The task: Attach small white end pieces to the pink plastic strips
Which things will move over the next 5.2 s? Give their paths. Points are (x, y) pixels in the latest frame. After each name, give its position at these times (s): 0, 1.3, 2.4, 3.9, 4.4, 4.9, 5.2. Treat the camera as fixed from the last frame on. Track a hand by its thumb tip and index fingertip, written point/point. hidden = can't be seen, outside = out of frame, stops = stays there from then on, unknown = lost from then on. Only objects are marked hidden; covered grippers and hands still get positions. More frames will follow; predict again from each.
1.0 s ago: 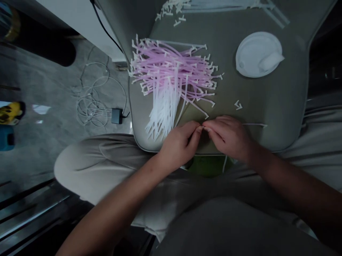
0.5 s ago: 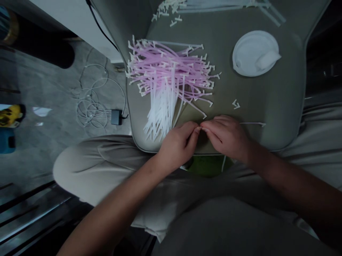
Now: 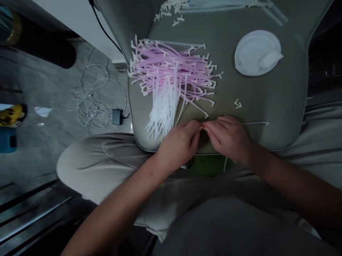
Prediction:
thin pale plastic strip with white T end: (244, 124) (250, 133) (241, 139) stops
left hand: (200, 130)/(199, 138) (201, 126)/(199, 123) (203, 120)/(202, 107) (277, 117)/(271, 109) unknown
right hand: (206, 128)/(205, 132) (206, 126)/(202, 121) (225, 123)/(223, 97) (192, 117)/(192, 85) unknown

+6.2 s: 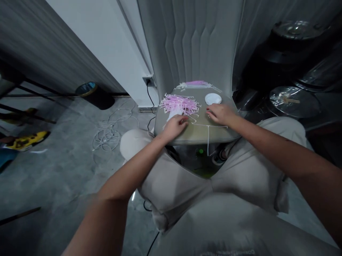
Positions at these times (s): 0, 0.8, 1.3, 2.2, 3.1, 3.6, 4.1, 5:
thin pale plastic strip with white T end: (209, 126) (195, 122) (196, 117) (197, 117) stops
left hand: (188, 123)/(189, 119) (192, 121)/(196, 119) (192, 117)/(194, 116) (196, 119)/(196, 118) (195, 120)/(197, 117) (196, 119)/(196, 120) (193, 116)/(192, 122) (193, 114)/(195, 121)
right hand: (208, 113)/(207, 110) (197, 123)/(197, 124) (199, 121)/(195, 117) (198, 119)/(197, 119) stops

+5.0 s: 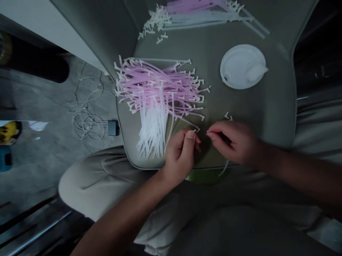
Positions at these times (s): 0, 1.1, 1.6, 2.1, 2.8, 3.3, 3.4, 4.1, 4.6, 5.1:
thin pale plastic strip with white T end: (208, 132) (209, 140) (209, 139) (209, 139) (209, 140) (209, 139) (209, 139) (208, 138) (203, 134) hidden
small white T-shaped end piece: (194, 132) (205, 140) (207, 139) (206, 139) (206, 139) (206, 138) (206, 138) (205, 138) hidden hidden
left hand: (193, 133)/(200, 144) (203, 139)/(203, 151) (204, 140)/(204, 150) (204, 140)/(205, 152) (205, 141)/(205, 151) (205, 140)/(205, 150) (205, 140)/(206, 150) (203, 141)/(204, 151) (201, 138)/(201, 147) (201, 130)/(202, 141)
right hand: (209, 136)/(209, 139) (212, 142)/(215, 150) (211, 142)/(214, 150) (210, 142)/(214, 150) (211, 142)/(213, 149) (210, 142)/(212, 147) (210, 141)/(212, 147) (212, 140)/(211, 145) (206, 141)/(206, 143) (200, 137)/(203, 130)

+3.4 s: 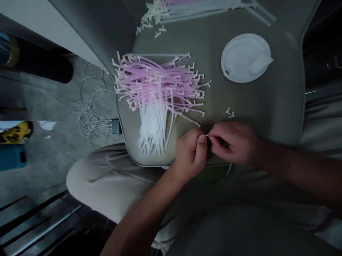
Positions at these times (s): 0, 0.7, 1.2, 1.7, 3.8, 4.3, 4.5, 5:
thin pale plastic strip with white T end: (209, 136) (209, 134) (204, 131) hidden hidden hidden hidden (267, 150)
left hand: (205, 137)/(206, 147) (203, 138)/(204, 148) (201, 135)/(201, 144) (201, 126)/(202, 138) (208, 126)/(202, 118) (208, 126)/(201, 118) (207, 125)/(203, 125) (200, 131)/(198, 143)
right hand: (211, 138)/(213, 144) (212, 136)/(212, 142) (207, 138)/(207, 140) (201, 134)/(204, 127) unknown

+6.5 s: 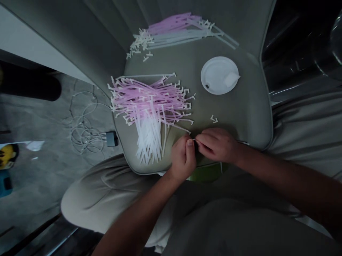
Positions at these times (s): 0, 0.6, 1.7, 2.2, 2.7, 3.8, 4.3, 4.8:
right hand: (198, 143)/(200, 147) (198, 143)/(200, 147) (199, 142)/(200, 147) (199, 142)/(198, 146) (200, 141)/(195, 142) stops

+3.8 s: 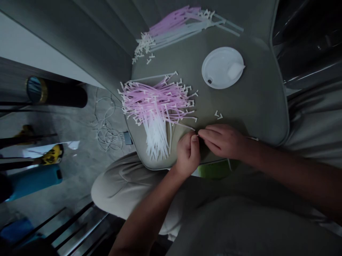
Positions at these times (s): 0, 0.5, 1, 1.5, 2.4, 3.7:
thin pale plastic strip with white T end: (249, 137) (249, 137) (251, 138) (203, 138) (201, 132) (212, 145)
left hand: (195, 137)/(196, 147) (195, 136)/(197, 148) (196, 135)/(196, 147) (203, 143)/(202, 148) (199, 143)/(198, 142) (179, 143)/(181, 129)
right hand: (204, 139)/(197, 137) (204, 137)/(198, 139) (205, 136)/(198, 139) (204, 138)/(206, 145) (203, 134)/(198, 134) (204, 134)/(207, 134)

